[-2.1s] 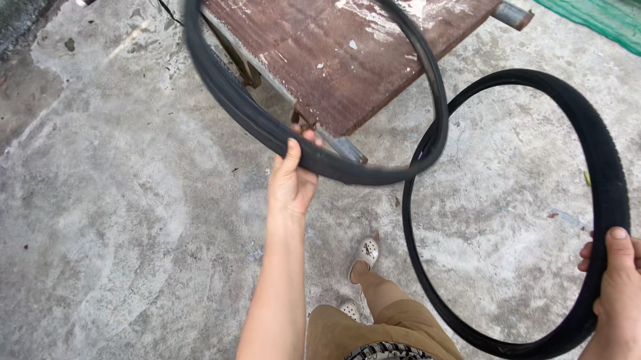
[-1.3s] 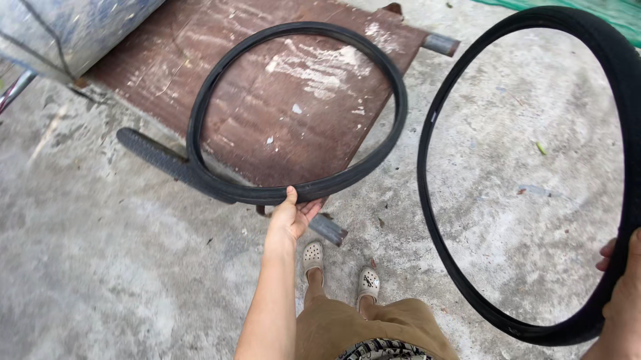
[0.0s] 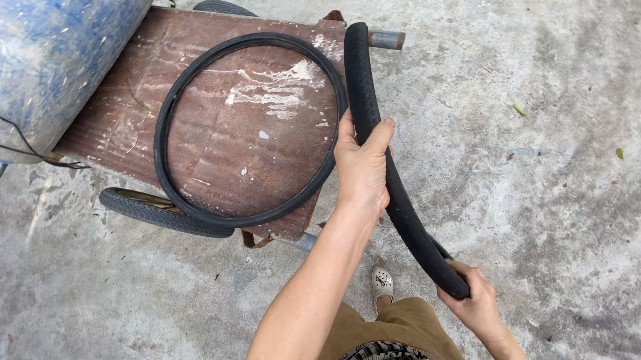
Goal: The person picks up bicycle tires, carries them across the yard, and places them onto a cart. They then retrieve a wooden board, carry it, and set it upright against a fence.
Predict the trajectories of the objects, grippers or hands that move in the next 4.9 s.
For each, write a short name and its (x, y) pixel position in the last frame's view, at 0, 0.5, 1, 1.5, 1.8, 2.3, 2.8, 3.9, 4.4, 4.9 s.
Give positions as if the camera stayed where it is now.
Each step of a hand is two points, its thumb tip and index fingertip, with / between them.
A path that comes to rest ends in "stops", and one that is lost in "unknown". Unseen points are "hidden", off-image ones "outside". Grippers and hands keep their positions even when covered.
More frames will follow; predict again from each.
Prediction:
larger black bicycle tire: (393, 175) (309, 102) (247, 119) (234, 121) (238, 117) (231, 121) (225, 116) (338, 114) hidden hidden
left hand: (392, 120)/(368, 99) (203, 106)/(179, 60) (213, 213)/(214, 213) (210, 211)/(197, 210) (254, 204)/(236, 189) (289, 236)/(287, 216) (293, 230)/(285, 200) (519, 260)/(519, 233) outside outside
right hand: (435, 283)/(451, 263) (422, 228)/(443, 230) (344, 194)/(331, 178) (338, 195)/(326, 186) (329, 202)/(319, 190) (320, 219)/(307, 202) (333, 238)/(322, 210) (600, 350)/(621, 339) outside outside

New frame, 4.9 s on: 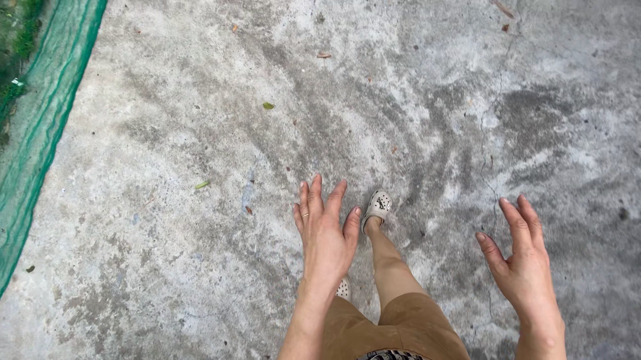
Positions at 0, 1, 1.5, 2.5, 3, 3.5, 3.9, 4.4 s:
left hand: (358, 210)/(343, 181) outside outside outside outside outside outside outside
right hand: (480, 234)/(505, 199) outside outside outside outside outside outside outside

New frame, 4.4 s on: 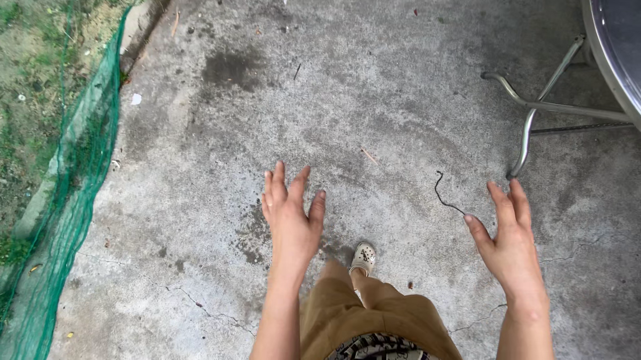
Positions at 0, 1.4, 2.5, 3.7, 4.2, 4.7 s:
left hand: (322, 197)/(306, 171) outside outside outside outside outside
right hand: (466, 219)/(491, 186) outside outside outside outside outside

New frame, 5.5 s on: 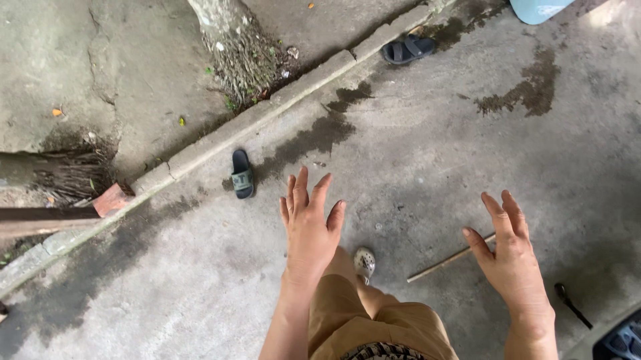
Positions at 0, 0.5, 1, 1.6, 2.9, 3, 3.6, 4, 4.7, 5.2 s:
left hand: (343, 203)/(329, 177) (360, 37)/(347, 15) outside outside outside outside outside outside outside outside
right hand: (463, 232)/(483, 196) (471, 60)/(490, 21) outside outside outside outside outside outside outside outside

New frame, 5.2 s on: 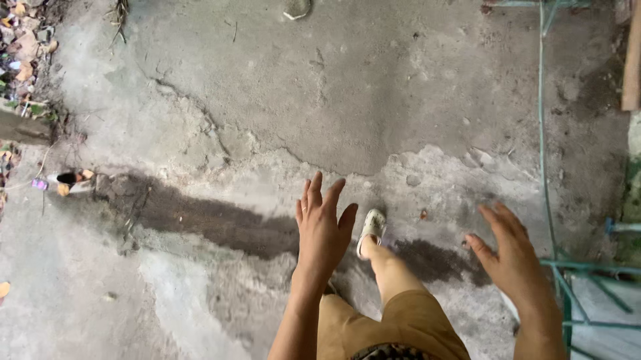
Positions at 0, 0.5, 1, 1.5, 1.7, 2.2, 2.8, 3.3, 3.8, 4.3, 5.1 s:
left hand: (352, 211)/(340, 184) (355, 84)/(340, 65) outside outside outside outside outside outside outside outside outside
right hand: (465, 243)/(479, 210) (470, 91)/(481, 62) outside outside outside outside outside outside outside outside outside

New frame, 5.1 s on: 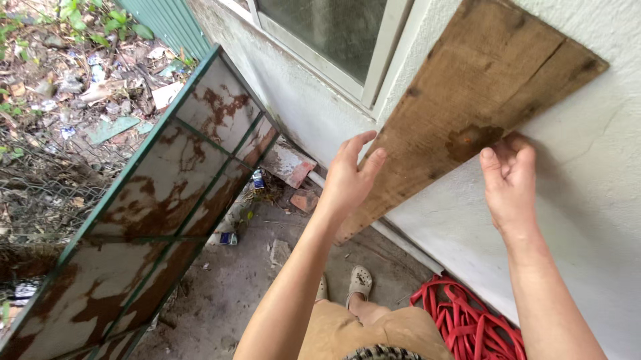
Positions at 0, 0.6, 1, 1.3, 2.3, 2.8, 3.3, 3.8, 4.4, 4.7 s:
long brown wooden board: (456, 110) (411, 118) (420, 153) (395, 184) (333, 185) (323, 191) (310, 203) (282, 261) outside outside
left hand: (382, 147)/(373, 128) (453, 143)/(461, 87) (434, 149)/(420, 89) (368, 156)/(371, 127) (224, 223)/(227, 203) (220, 250)/(233, 236) (216, 283)/(231, 261) (209, 355)/(224, 319) outside outside
right hand: (488, 151)/(505, 138) (425, 169)/(426, 163) (417, 192)/(413, 207) (392, 214)/(391, 209) (357, 193)/(355, 190) (347, 192)/(342, 191) (337, 192)/(331, 186) (300, 244)/(300, 239) outside outside

